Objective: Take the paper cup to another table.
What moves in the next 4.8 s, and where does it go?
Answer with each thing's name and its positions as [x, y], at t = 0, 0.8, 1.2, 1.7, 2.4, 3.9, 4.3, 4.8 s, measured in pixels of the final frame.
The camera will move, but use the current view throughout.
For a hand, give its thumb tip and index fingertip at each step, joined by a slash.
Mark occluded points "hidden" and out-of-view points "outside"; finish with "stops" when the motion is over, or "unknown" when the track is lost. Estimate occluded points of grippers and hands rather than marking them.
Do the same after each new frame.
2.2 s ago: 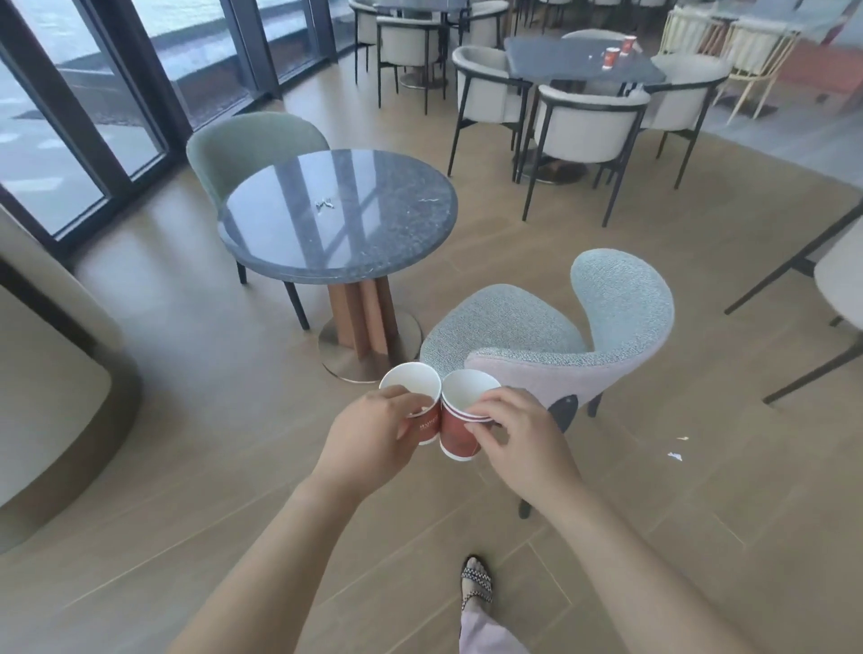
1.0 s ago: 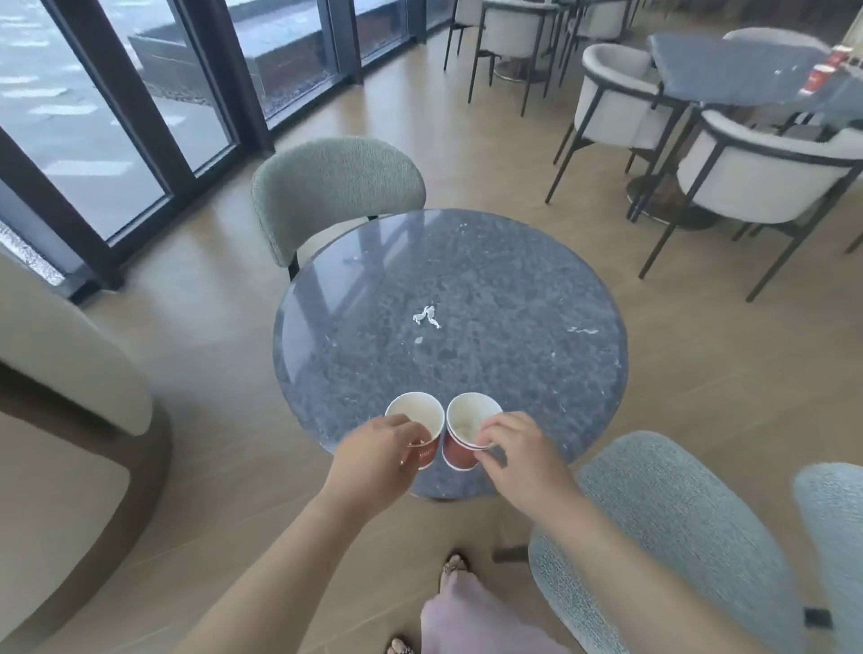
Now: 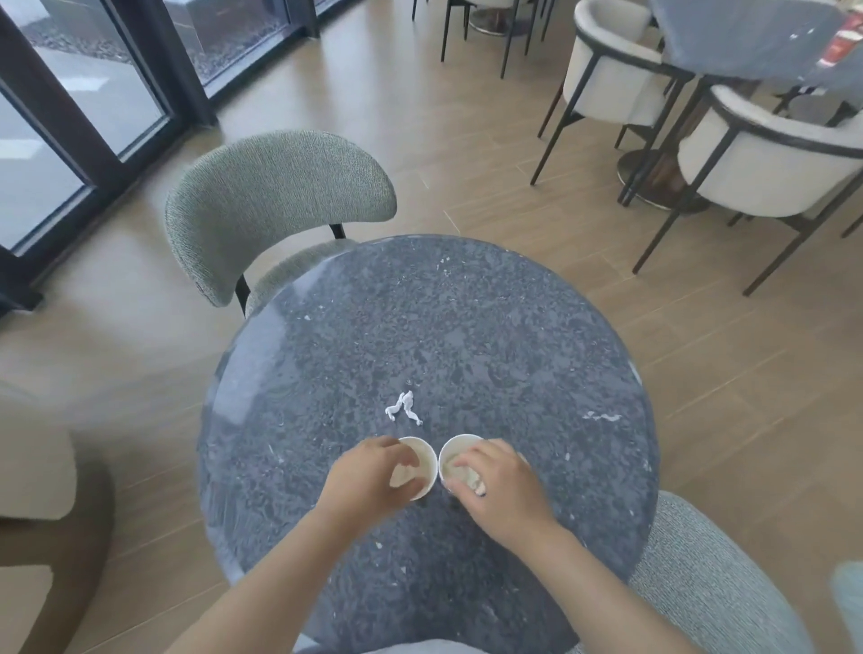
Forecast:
red paper cup: [414, 467] [407, 473] [407, 473] [407, 473] [414, 466] outside hidden hidden
left hand: [425, 474]/[417, 460] [406, 404]/[404, 393] [405, 415]/[413, 416] [407, 418]/[418, 415] [429, 493]/[430, 475] outside unknown
right hand: [446, 478]/[450, 469] [474, 405]/[472, 403] [477, 409]/[475, 408] [479, 423]/[474, 421] [464, 504]/[461, 481] unknown

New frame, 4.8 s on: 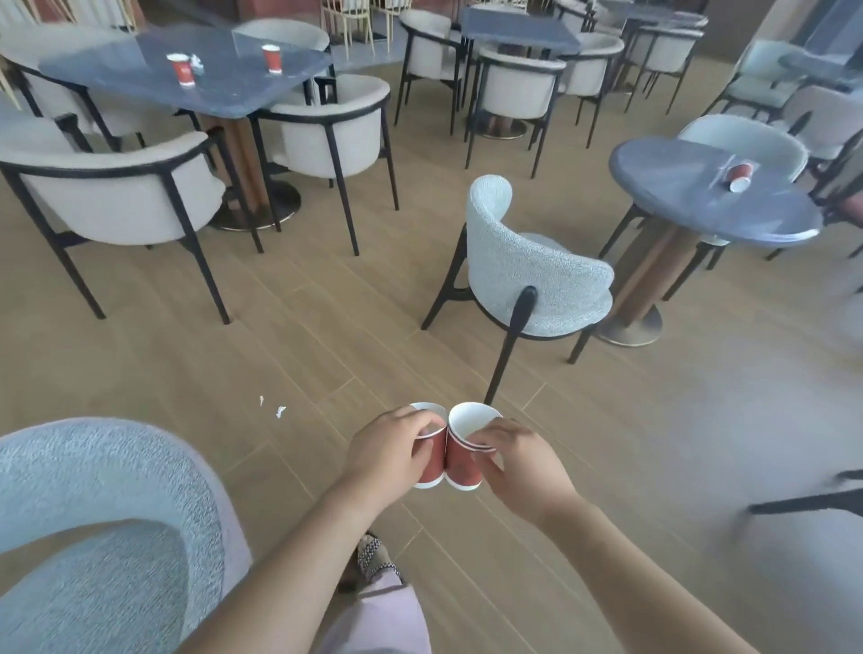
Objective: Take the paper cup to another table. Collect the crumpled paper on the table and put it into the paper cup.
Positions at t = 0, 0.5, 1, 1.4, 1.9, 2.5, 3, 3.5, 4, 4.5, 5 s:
red paper cup: [429, 446] [399, 272] [434, 256] [526, 247] [688, 248] [786, 231] [779, 193] [750, 177] [738, 177] stops
stack of red paper cups: [469, 445] [434, 287] [465, 277] [551, 268] [707, 272] [798, 261] [792, 215] [762, 193] [750, 192] stops
left hand: [426, 439]/[445, 427] [396, 262]/[414, 255] [433, 248]/[445, 248] [529, 239]/[537, 239] [697, 239]/[705, 239] [795, 225]/[800, 227] [789, 187]/[793, 187] [756, 172]/[760, 172] [753, 174]/[749, 173] [753, 158]/[753, 158] [739, 166]/[735, 167]
right hand: [480, 451]/[465, 446] [437, 281]/[428, 279] [472, 268]/[464, 264] [561, 258]/[555, 253] [726, 261]/[717, 254] [817, 248]/[810, 242] [814, 202]/[807, 196] [786, 178]/[779, 177] [775, 176]/[768, 176] [777, 163]/[773, 163] [748, 168]/[742, 165]

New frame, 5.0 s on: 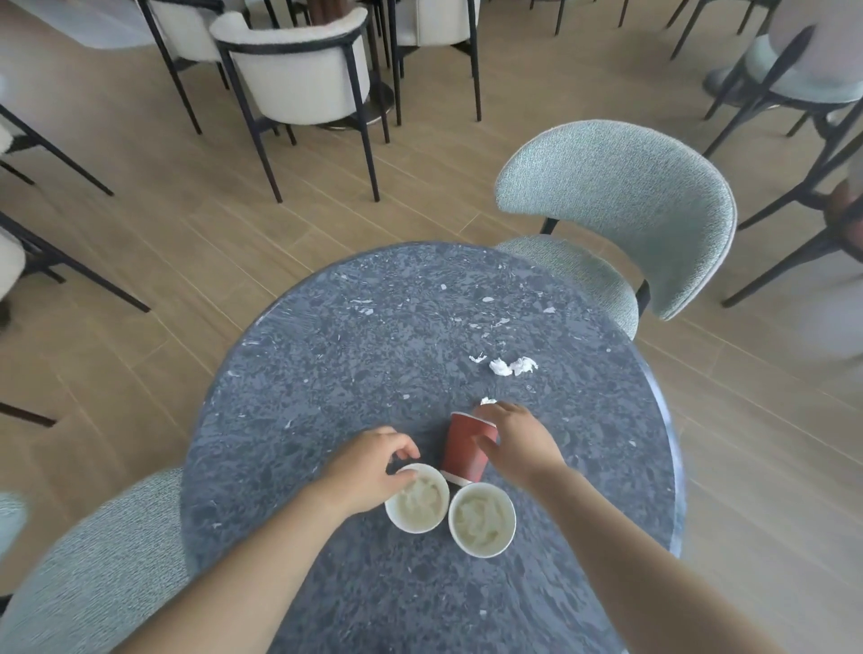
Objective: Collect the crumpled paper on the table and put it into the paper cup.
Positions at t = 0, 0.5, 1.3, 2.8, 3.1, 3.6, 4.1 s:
red paper cup: [418, 498] [396, 452] [396, 443] [377, 472] [382, 461] [333, 459] [352, 464]
red paper cup: [468, 448] [461, 434] [460, 437] [371, 540] [371, 540] [371, 540] [387, 450]
left hand: [417, 473]/[418, 460] [377, 431]/[383, 429] [371, 425]/[375, 421] [360, 503]/[360, 440] [369, 491]/[369, 427] [331, 497]/[312, 444] [347, 497]/[328, 457]
right hand: [476, 433]/[472, 409] [478, 455]/[466, 450] [488, 462]/[473, 445] [432, 497]/[428, 471] [450, 494]/[446, 468] [421, 482]/[414, 455] [427, 438]/[420, 430]

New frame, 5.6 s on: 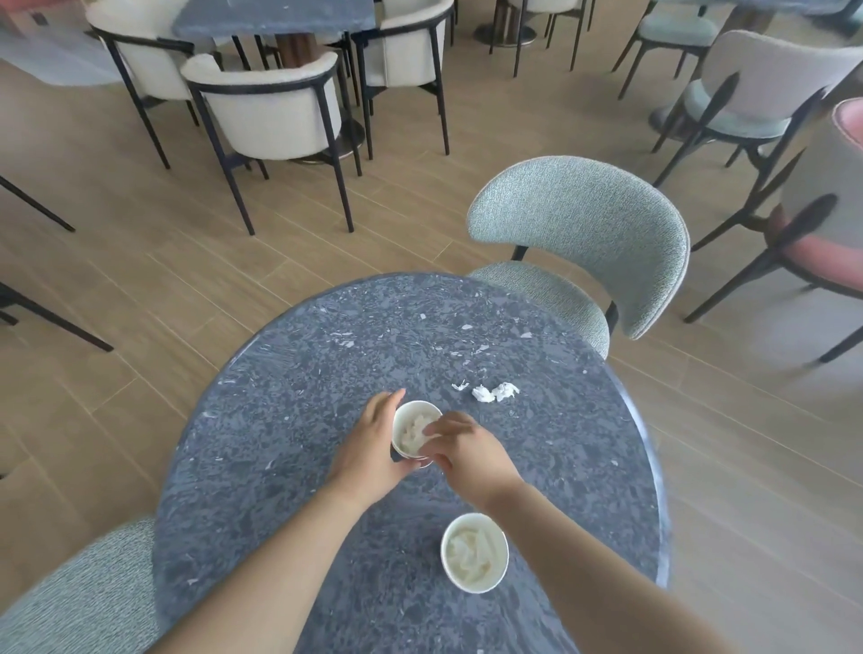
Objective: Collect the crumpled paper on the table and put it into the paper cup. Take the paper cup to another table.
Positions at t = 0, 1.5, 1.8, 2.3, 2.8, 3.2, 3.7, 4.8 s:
red paper cup: [415, 438] [429, 391] [429, 391] [420, 414] [425, 434] [432, 407] [434, 405] outside
stack of red paper cups: [475, 552] [475, 552] [475, 552] [475, 552] [475, 552] [475, 552] [475, 552] [424, 564]
red paper cup: [417, 429] [441, 369] [441, 367] [429, 395] [429, 421] [439, 393] [443, 385] outside
crumpled white paper: [483, 394] [482, 402] [466, 391] [465, 401] hidden hidden hidden hidden
crumpled white paper: [506, 391] [506, 391] [506, 391] [506, 391] [506, 391] [501, 397] [493, 420] hidden
left hand: [427, 459]/[401, 389] [441, 414]/[424, 361] [441, 412]/[424, 361] [426, 438]/[411, 379] [440, 465]/[411, 385] [444, 429]/[434, 381] [441, 422]/[430, 369] outside
right hand: [437, 450]/[423, 451] [478, 406]/[471, 395] [461, 397]/[456, 373] [462, 405]/[454, 391] [444, 428]/[430, 396] [493, 405]/[481, 386] [501, 415]/[484, 413] [410, 621]/[410, 604]

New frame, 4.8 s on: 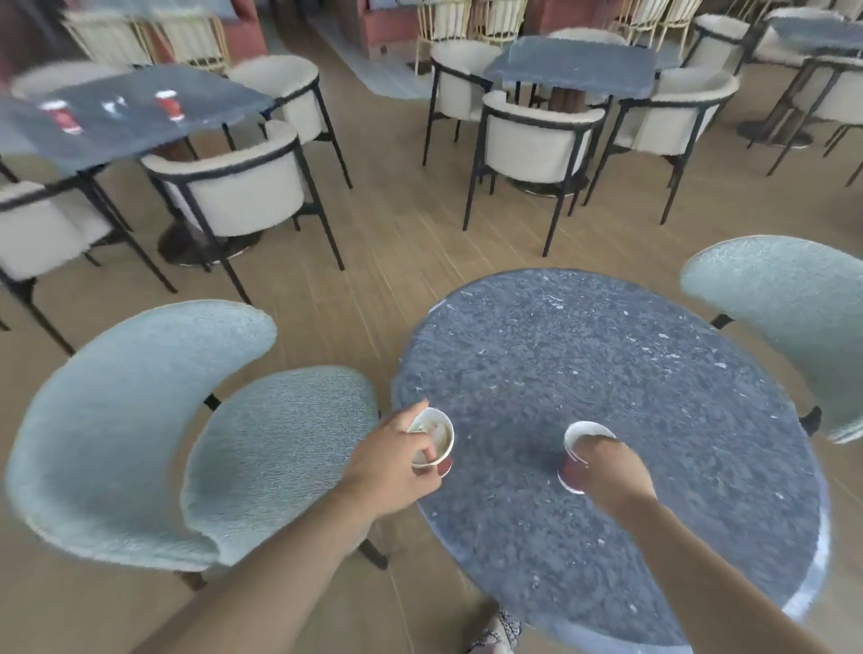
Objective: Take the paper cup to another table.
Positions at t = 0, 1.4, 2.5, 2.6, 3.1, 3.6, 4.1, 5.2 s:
red paper cup: [433, 446] outside outside outside outside outside outside outside
stack of red paper cups: [584, 454] outside outside outside outside outside outside outside
red paper cup: [433, 437] outside outside outside outside outside outside outside
left hand: [434, 467]/[426, 466] outside outside outside outside outside outside outside
right hand: [577, 464]/[578, 459] outside outside outside outside [3, 478]/[1, 478] [30, 485]/[24, 488] [32, 474]/[28, 479]

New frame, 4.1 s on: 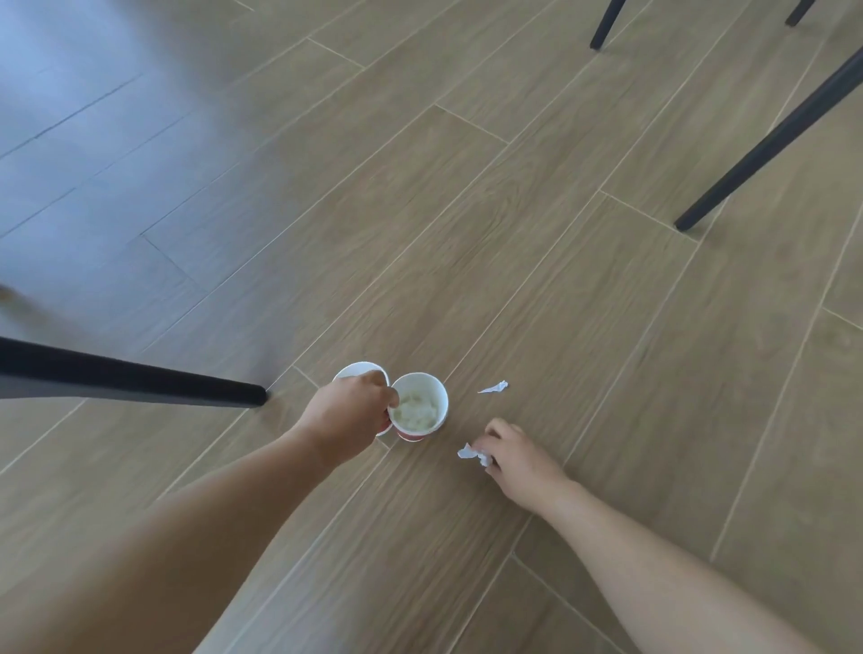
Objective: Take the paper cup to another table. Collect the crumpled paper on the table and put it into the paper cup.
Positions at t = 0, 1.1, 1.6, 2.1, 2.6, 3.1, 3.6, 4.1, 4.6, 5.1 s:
red paper cup: [361, 384] [376, 405] [381, 399] [388, 400] [385, 402] [407, 400] hidden hidden hidden hidden
stack of red paper cups: [417, 406] [435, 420] [435, 420] [431, 431] [446, 421] [452, 397] hidden hidden hidden hidden
red paper cup: [361, 375] [376, 399] [380, 394] [387, 396] [385, 396] [408, 372] hidden hidden hidden hidden
small crumpled white paper: [473, 454] [488, 413] [442, 406] hidden hidden hidden hidden hidden hidden hidden
thin white paper scrap: [495, 387] [484, 409] [429, 402] hidden hidden hidden hidden hidden hidden hidden
left hand: [385, 404]/[394, 403] [379, 441]/[405, 409] [360, 425]/[387, 404] [381, 428]/[384, 411] [369, 425]/[392, 412] [394, 394]/[411, 388] unknown
right hand: [491, 461]/[477, 450] [498, 418]/[487, 421] [447, 411]/[433, 410] [428, 449]/[426, 428] [449, 449]/[454, 448] [472, 398]/[471, 400] unknown

